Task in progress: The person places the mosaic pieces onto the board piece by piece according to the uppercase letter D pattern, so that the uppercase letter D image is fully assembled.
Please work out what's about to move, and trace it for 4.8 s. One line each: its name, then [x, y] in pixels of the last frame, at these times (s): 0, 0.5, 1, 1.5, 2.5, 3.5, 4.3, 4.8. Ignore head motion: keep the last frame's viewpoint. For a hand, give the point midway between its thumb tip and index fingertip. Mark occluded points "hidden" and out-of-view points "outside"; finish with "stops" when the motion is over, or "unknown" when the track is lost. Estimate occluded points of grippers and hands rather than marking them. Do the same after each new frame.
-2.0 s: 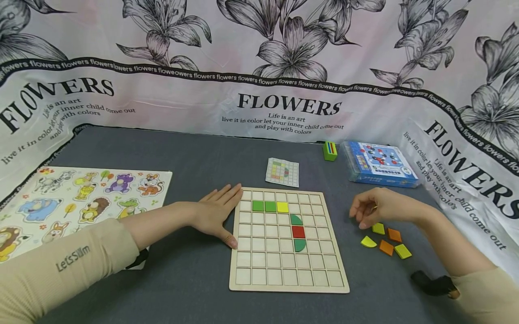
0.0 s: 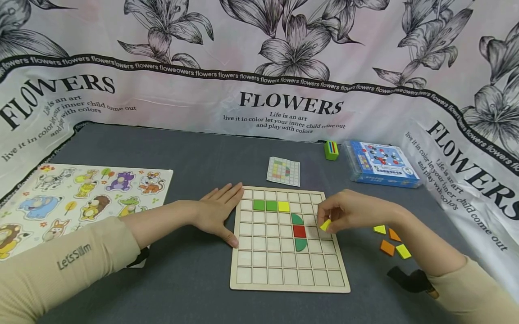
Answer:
yellow quarter-circle tile: [325, 225] [307, 235] [292, 248] [288, 257] stops
right hand: [326, 230] [307, 236] [295, 246] [290, 254] [291, 248] [368, 195] [397, 228] [397, 231]

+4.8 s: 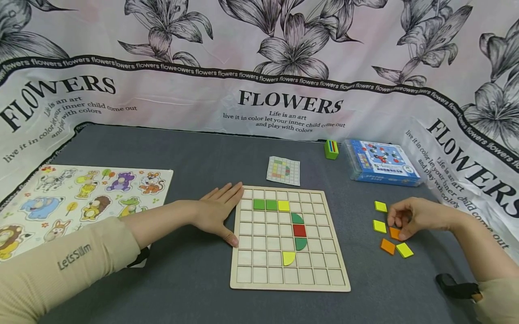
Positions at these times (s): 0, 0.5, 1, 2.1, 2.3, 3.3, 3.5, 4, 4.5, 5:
orange square tile: [396, 233] [396, 230] [366, 216] [283, 241] [277, 250] [274, 258] stops
right hand: [397, 230] [399, 227] [370, 212] [285, 237] [279, 247] [275, 254] [276, 247] [328, 202] [373, 209] [389, 229]

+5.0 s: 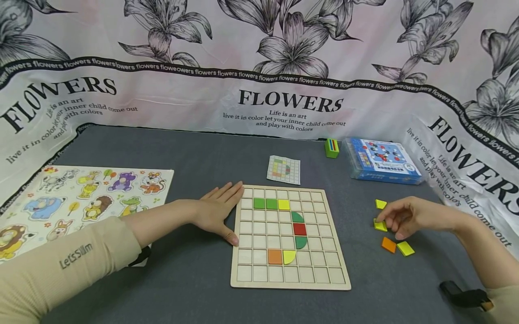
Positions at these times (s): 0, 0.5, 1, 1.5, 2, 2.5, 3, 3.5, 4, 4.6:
orange square tile: [388, 245] [388, 245] [386, 242] [374, 235] [321, 219] [279, 227] [260, 239] [259, 252] stops
right hand: [390, 228] [390, 239] [388, 240] [378, 231] [319, 217] [281, 226] [263, 234] [261, 248] [262, 250] [286, 214]

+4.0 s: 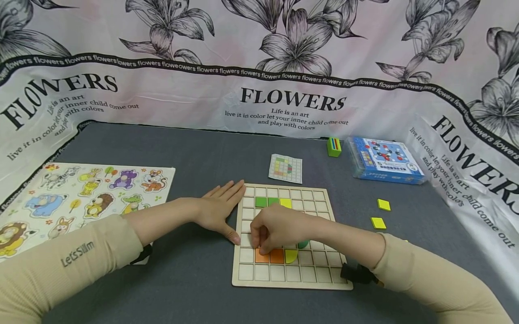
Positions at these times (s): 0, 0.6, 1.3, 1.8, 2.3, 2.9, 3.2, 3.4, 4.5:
yellow square tile: [384, 204] [384, 204] [384, 204] [384, 204] [383, 204] [384, 205] [366, 198] [342, 194] [260, 235]
right hand: [264, 249] [289, 214] [368, 185] [379, 195] [384, 202] [386, 203] [364, 197] [341, 194] [262, 232]

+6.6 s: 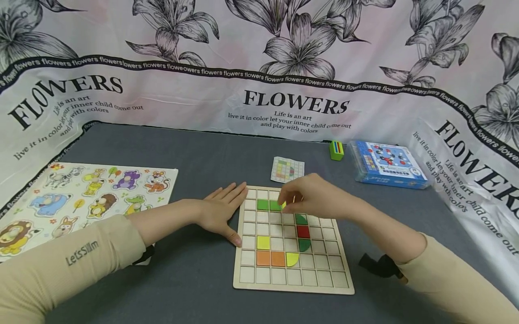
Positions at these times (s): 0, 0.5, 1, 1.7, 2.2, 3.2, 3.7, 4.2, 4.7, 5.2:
yellow square tile: [380, 227] [380, 227] [380, 227] [379, 227] [379, 225] [298, 205] [266, 221] [263, 229] stops
right hand: [286, 210] [348, 198] [379, 216] [381, 225] [383, 224] [300, 203] [269, 219] [265, 226] [265, 225] [303, 200]

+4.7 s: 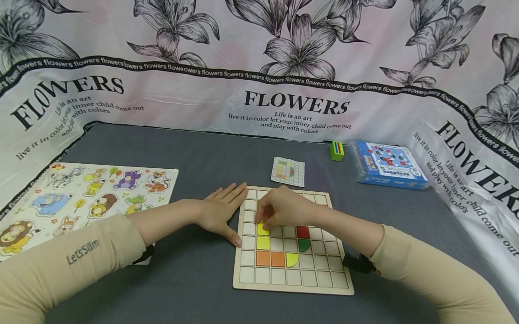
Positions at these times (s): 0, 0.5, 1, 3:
yellow square tile: [404, 250] [404, 250] [404, 250] [349, 214]
right hand: [265, 225] [303, 200] [364, 204] [349, 213]

